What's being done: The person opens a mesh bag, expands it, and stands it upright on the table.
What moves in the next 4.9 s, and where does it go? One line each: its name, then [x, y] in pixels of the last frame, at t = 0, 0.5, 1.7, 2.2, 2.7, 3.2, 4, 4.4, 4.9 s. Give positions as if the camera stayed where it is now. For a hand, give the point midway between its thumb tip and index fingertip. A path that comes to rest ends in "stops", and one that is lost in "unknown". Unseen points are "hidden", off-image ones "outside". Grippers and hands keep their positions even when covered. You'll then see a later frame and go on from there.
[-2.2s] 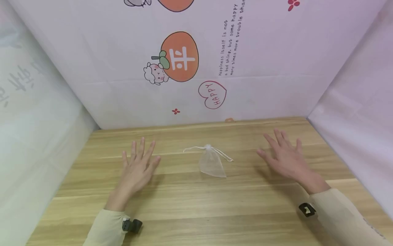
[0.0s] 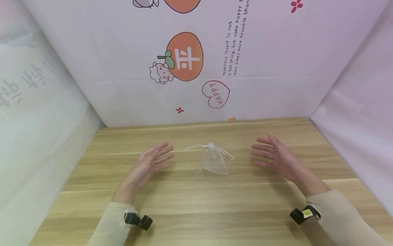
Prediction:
left hand: [168, 145] [187, 150] [211, 150] [212, 151] [212, 150] stops
right hand: [266, 137] [257, 142] [233, 145] [230, 145] [230, 145] [227, 142] [224, 143] stops

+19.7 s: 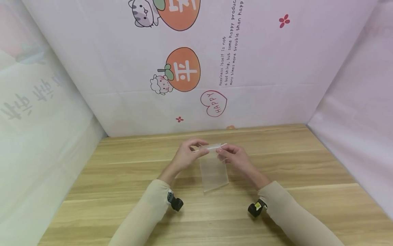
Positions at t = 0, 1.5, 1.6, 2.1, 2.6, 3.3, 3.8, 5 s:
white mesh drawstring bag: [213, 167] [212, 170] [212, 171] [212, 174] [211, 175] stops
left hand: [212, 147] [210, 155] [211, 155] [211, 157] [209, 157] stops
right hand: [221, 151] [212, 153] [212, 154] [215, 156] [218, 157] [221, 156] [222, 157] [222, 160]

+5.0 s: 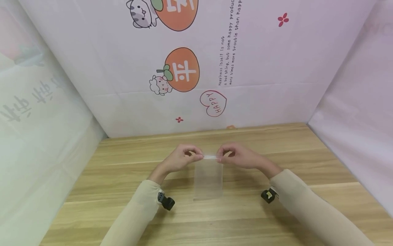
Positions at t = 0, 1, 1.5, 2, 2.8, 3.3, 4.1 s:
white mesh drawstring bag: [209, 176] [212, 178] [213, 182] [210, 182] [211, 184] [209, 183] [213, 180]
left hand: [207, 158] [207, 160] [208, 164] [205, 163] [207, 164] [208, 166] [209, 162]
right hand: [222, 161] [226, 162] [221, 162] [224, 163] [219, 168] [223, 167] [224, 156]

